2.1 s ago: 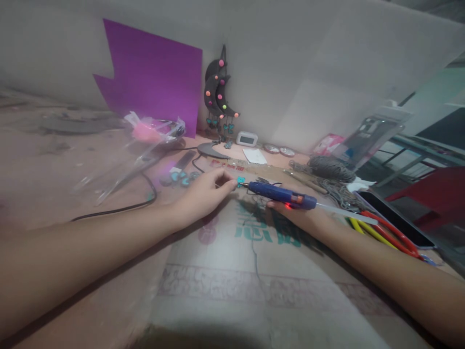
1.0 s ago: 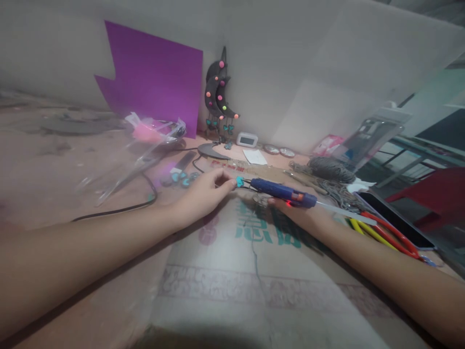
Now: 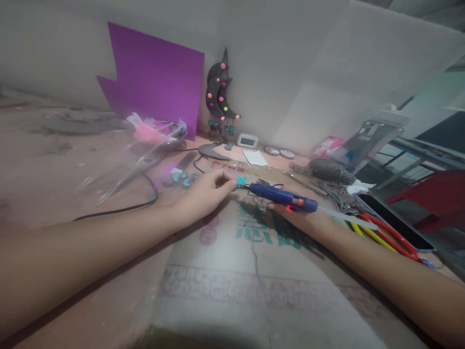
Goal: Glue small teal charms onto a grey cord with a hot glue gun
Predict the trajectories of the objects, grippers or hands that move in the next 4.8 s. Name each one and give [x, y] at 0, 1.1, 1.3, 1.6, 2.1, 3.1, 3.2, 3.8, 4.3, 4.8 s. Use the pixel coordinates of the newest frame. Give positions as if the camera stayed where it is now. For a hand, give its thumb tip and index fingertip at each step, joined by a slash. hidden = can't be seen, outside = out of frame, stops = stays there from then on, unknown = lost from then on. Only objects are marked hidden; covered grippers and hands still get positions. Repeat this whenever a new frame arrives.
blue hot glue gun: [283, 198] [313, 155] [297, 145] [278, 149] stops
small teal charm: [241, 181] [243, 185] [243, 185] [243, 185] [244, 184] [251, 202] [251, 204] [252, 206] [252, 209] [251, 211]
grey cord: [260, 206] [260, 203] [261, 201] [261, 201] [263, 201] [259, 212] [259, 213] [260, 217] stops
left hand: [237, 182]/[232, 189] [239, 184]/[234, 192] [239, 184]/[234, 191] [238, 184]/[235, 190] [239, 183]/[234, 191] [246, 200]/[243, 204] [246, 202]/[244, 206] [247, 205]/[245, 209] [249, 207]/[246, 211] [250, 208]/[246, 213]
right hand: [266, 202]/[277, 206] [298, 161]/[295, 165] [287, 152]/[291, 153] [273, 155]/[278, 158] [273, 183]/[270, 176] [263, 201]/[260, 206] [263, 200]/[260, 205] [259, 202]/[252, 200] [256, 202]/[253, 206] [254, 205]/[250, 208]

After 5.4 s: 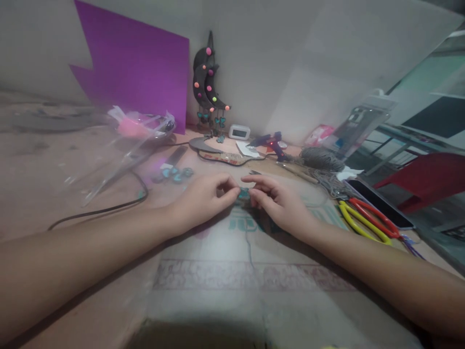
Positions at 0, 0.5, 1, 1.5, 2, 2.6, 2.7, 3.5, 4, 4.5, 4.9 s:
small teal charm: [244, 193] [242, 189] [234, 178] [234, 180] [240, 187] [243, 185] [243, 185] [247, 190] stops
grey cord: [253, 206] [252, 204] [256, 192] [256, 193] [253, 192] [252, 199] [253, 199] hidden hidden hidden hidden
left hand: [238, 190]/[237, 198] [237, 187]/[234, 194] [231, 177]/[226, 186] [231, 178]/[226, 187] [235, 184]/[232, 192] [239, 182]/[235, 191] [240, 183]/[236, 191] [246, 188]/[242, 188] [241, 187]/[239, 192] [241, 186]/[237, 192] [246, 193]/[244, 194]
right hand: [252, 191]/[240, 183] [248, 190]/[238, 186] [302, 161]/[285, 154] [369, 128]/[408, 112] [256, 187]/[255, 168] [244, 189]/[237, 183] [244, 190]/[238, 184] [246, 191]/[252, 193] [247, 193]/[246, 190] [246, 190]/[246, 191] [248, 189]/[250, 196]

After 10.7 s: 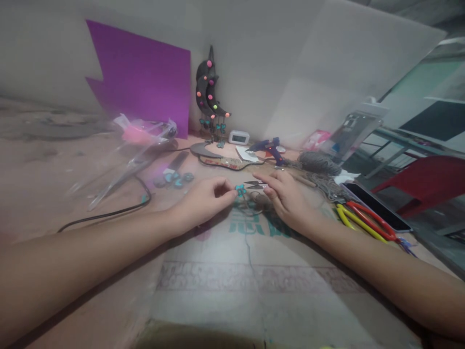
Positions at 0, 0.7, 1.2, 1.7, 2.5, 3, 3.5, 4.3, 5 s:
pink thread snips: [261, 186] [257, 190] [256, 192] [263, 183] [257, 191] [258, 192] [270, 179] [263, 187] [260, 188]
right hand: [264, 187]/[252, 176] [261, 190]/[250, 182] [261, 191]/[250, 186] [265, 187]/[255, 177] [262, 192]/[252, 185] [263, 192]/[252, 186] [272, 181]/[262, 179] [263, 190]/[257, 183] [262, 190]/[254, 183]

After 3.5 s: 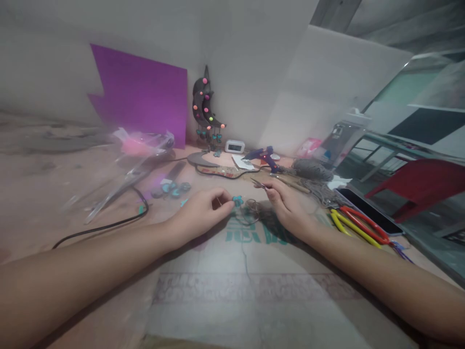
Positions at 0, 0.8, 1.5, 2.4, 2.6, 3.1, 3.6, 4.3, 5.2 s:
pink thread snips: [264, 187] [257, 195] [255, 196] [258, 191] [256, 196] [254, 198] [253, 200] [260, 190] [256, 188]
right hand: [266, 189]/[256, 187] [258, 198]/[252, 191] [257, 198]/[249, 191] [259, 195]/[252, 187] [256, 200]/[249, 191] [256, 202]/[248, 194] [257, 202]/[248, 197] [261, 193]/[253, 186] outside/[346, 338]

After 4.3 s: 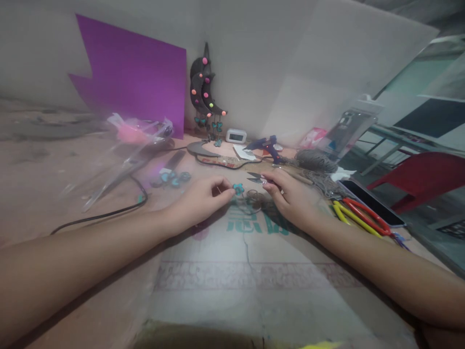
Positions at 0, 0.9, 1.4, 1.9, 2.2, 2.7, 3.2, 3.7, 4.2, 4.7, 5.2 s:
pink thread snips: [263, 180] [259, 178] [259, 178] [259, 178] [259, 178] [255, 179] [251, 178] [251, 178] [251, 178] [252, 180] [254, 177]
right hand: [264, 183]/[256, 176] outside/[362, 334] unknown

